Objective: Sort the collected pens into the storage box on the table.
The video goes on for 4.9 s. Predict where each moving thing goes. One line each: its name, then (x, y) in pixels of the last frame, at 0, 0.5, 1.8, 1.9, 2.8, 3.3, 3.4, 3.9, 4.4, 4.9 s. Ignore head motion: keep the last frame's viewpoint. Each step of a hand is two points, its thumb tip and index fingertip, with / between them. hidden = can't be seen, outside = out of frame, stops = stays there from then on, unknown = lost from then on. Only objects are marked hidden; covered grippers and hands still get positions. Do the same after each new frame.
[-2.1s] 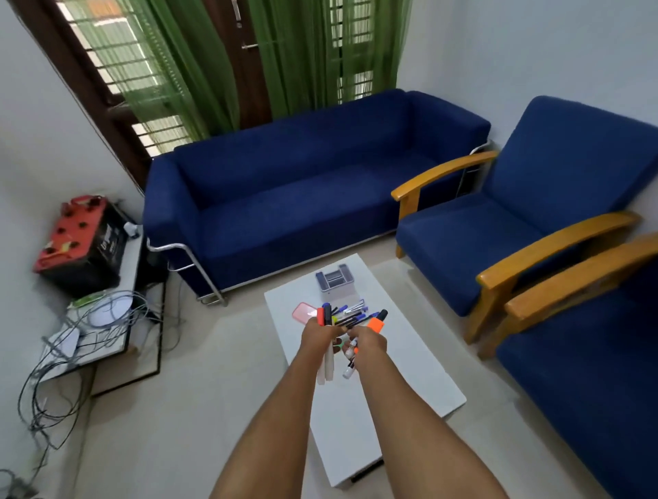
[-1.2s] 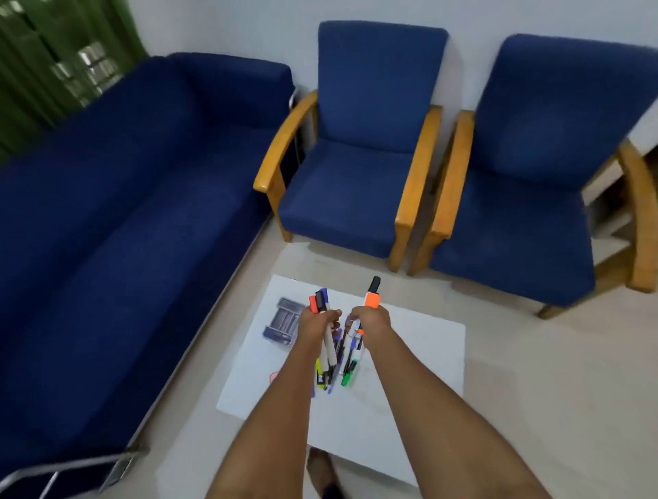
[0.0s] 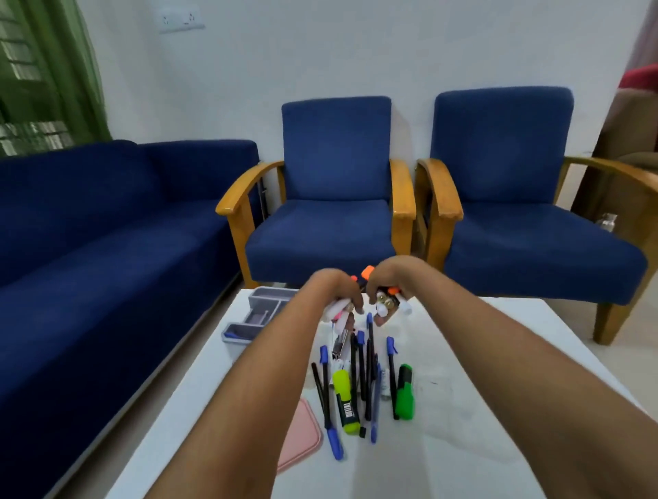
grey compartment storage box: (259, 317) (259, 317) (259, 317) (259, 317) (268, 344) (279, 348) (276, 349) (273, 355) stops
white marker with red cap: (344, 296) (344, 370) (403, 459) (417, 416) (266, 372) (347, 397) (357, 407) (414, 493) outside outside
bunch of white markers with blue and black caps: (335, 309) (345, 385) (369, 476) stops
orange highlighter: (370, 275) (372, 347) (417, 408) stops
left hand: (361, 311)/(349, 311) (358, 344)/(343, 332) (363, 323)/(357, 318) (347, 313)/(345, 321) (260, 343)/(251, 345) (300, 333)/(288, 339) (287, 314)/(283, 329) (319, 391)/(319, 395) (325, 401)/(308, 404) (313, 400)/(309, 419)
right hand: (371, 303)/(376, 299) (368, 358)/(369, 354) (353, 301)/(357, 309) (371, 292)/(372, 302) (296, 314)/(306, 320) (359, 310)/(362, 306) (367, 306)/(372, 302) (395, 351)/(398, 339) (339, 344)/(347, 332) (346, 346)/(358, 332)

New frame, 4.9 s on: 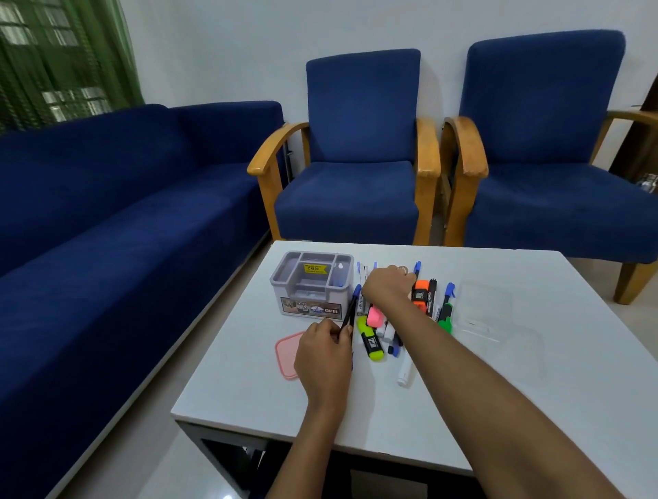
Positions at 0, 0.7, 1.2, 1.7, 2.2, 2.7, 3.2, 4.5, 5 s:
bunch of blue and black pens: (353, 307) (370, 264) (344, 291) (396, 251) (433, 268) (398, 279) (402, 282) (424, 270) (425, 280)
left hand: (343, 323)/(340, 337) (364, 327)/(348, 323) (329, 335)/(322, 327) (343, 306)/(341, 302) (403, 313)/(394, 297) (382, 322)/(372, 309) (401, 341)/(382, 337) (399, 329)/(394, 322) (403, 360)/(399, 350)
right hand: (370, 286)/(381, 276) (355, 248)/(358, 265) (341, 319)/(333, 310) (381, 239)/(379, 250) (418, 268)/(417, 268) (390, 299)/(401, 292) (400, 302)/(410, 296) (406, 263)/(409, 276) (402, 282)/(414, 290)

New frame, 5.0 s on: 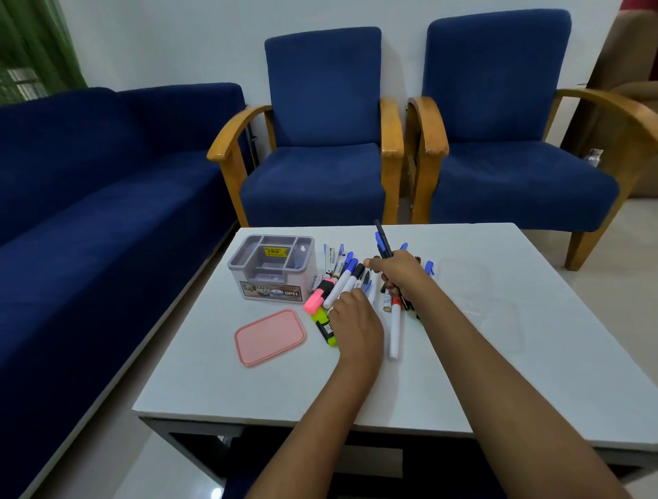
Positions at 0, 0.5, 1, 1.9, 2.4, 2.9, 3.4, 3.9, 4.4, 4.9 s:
bunch of blue and black pens: (389, 257) (370, 236) (362, 239) (449, 199) (462, 196) (474, 203) (471, 213) (429, 187) (389, 228) (392, 225)
left hand: (370, 336)/(366, 327) (359, 268)/(359, 266) (312, 260)/(339, 249) (397, 238)/(384, 237) (431, 206)/(419, 221) (430, 264)/(425, 261) (439, 261)/(431, 264) (399, 179)/(392, 189) (337, 232)/(343, 234) (348, 250)/(348, 247)
right hand: (366, 260)/(378, 268) (350, 231)/(354, 241) (340, 225)/(338, 232) (426, 190)/(432, 196) (446, 178)/(443, 190) (453, 202)/(452, 201) (451, 217)/(448, 216) (400, 181)/(400, 181) (371, 218)/(375, 217) (375, 216)/(379, 214)

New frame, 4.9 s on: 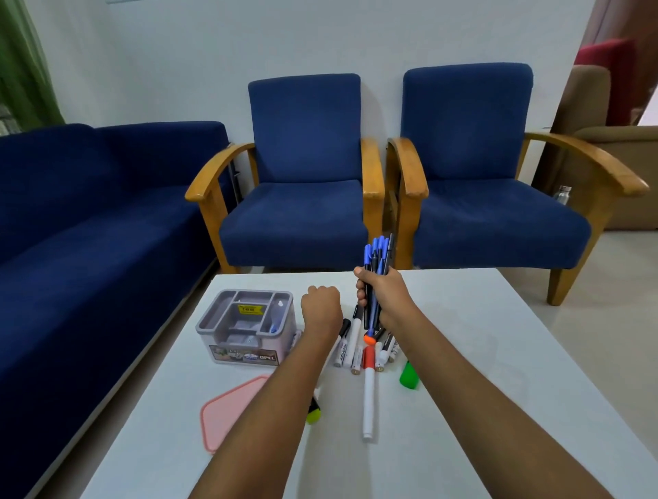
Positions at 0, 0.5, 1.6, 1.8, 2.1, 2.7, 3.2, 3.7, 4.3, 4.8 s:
grey compartment storage box: (248, 326) (248, 326) (253, 332) (254, 336) (243, 336) (242, 340) (245, 351) (246, 358) (245, 348) (231, 350)
bunch of blue and black pens: (374, 280) (350, 298) (328, 323) (334, 323) (338, 291) (334, 296) (312, 308) (310, 321) (323, 281) (279, 280)
left hand: (329, 302)/(329, 298) (331, 262)/(333, 258) (232, 327)/(239, 329) (226, 338)/(236, 330) (288, 336)/(288, 316) (265, 332)/(285, 319) (271, 320)/(286, 321) (297, 322)/(293, 325) (272, 282)/(271, 282) (262, 288)/(268, 288)
right hand: (356, 271)/(360, 269) (324, 288)/(330, 287) (312, 329)/(315, 324) (318, 329)/(322, 325) (321, 288)/(325, 288) (317, 293)/(322, 291) (300, 303)/(300, 302) (298, 314)/(298, 317) (306, 271)/(309, 269) (268, 282)/(271, 272)

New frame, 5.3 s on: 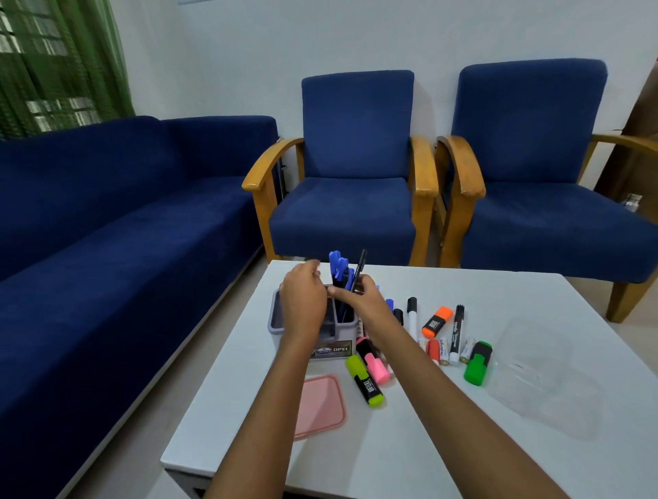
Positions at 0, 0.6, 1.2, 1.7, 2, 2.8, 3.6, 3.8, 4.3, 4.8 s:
white marker with red cap: (433, 352) (433, 352) (433, 352) (433, 352) (433, 352) (433, 352) (433, 352) (468, 387) (449, 353) (536, 289)
bunch of white markers with blue and black caps: (404, 317) (404, 317) (404, 317) (421, 325) (459, 311) (457, 326) (475, 333) (507, 315) (500, 364) (612, 307)
black marker: (456, 332) (456, 332) (456, 332) (456, 332) (456, 332) (456, 332) (456, 332) (456, 332) (456, 332) (465, 319)
left hand: (312, 269)/(316, 261) (349, 306)/(344, 294) (355, 317)/(352, 297) (384, 337)/(388, 330) (403, 358)/(392, 345) (384, 318)/(393, 314) (394, 364)/(392, 371) (446, 382)/(413, 375) (424, 341)/(413, 354) (468, 322)/(456, 323)
right hand: (328, 287)/(341, 282) (413, 315)/(414, 308) (414, 302)/(419, 299) (400, 320)/(407, 311) (416, 286)/(421, 292) (386, 290)/(396, 279) (400, 299)/(406, 292) (439, 278)/(448, 269) (409, 302)/(415, 309) (514, 261)/(517, 266)

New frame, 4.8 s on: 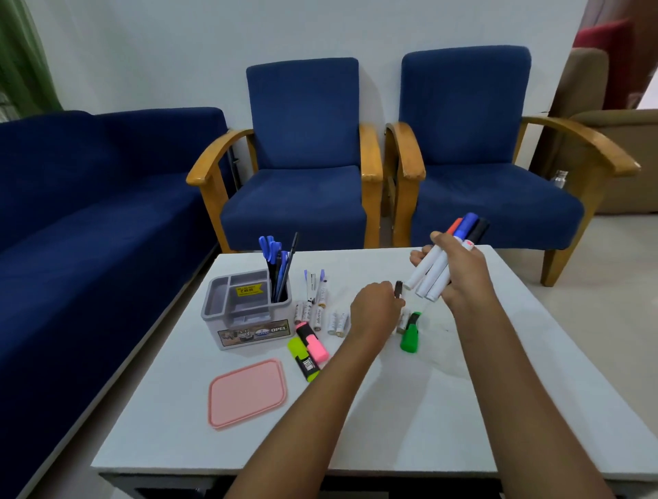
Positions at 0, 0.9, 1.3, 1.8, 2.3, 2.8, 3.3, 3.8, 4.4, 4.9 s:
white marker with red cap: (432, 255) (358, 272) (372, 302) (359, 300) (285, 239) (216, 244) (229, 256) (241, 267) stops
bunch of white markers with blue and black caps: (451, 257) (371, 281) (380, 309) (375, 303) (296, 247) (224, 241) (226, 242) (241, 224) (243, 239) (255, 234)
black marker: (397, 293) (349, 287) (363, 313) (354, 297) (285, 240) (215, 246) (226, 259) (234, 271) (231, 266) (236, 269)
left hand: (399, 295)/(390, 298) (338, 275)/(347, 277) (291, 283)/(301, 286) (244, 289)/(254, 288) (198, 295)/(212, 296) (200, 301)/(214, 296) (196, 303)/(212, 296) (194, 305)/(213, 299) (242, 272)/(242, 253) (242, 256)/(234, 243)
right hand: (430, 233)/(436, 239) (342, 261)/(361, 255) (354, 298)/(375, 289) (346, 300)/(372, 289) (278, 251)/(293, 239) (209, 257)/(212, 242) (211, 255)/(214, 242) (227, 224)/(232, 211) (230, 245)/(225, 237) (244, 234)/(242, 221)

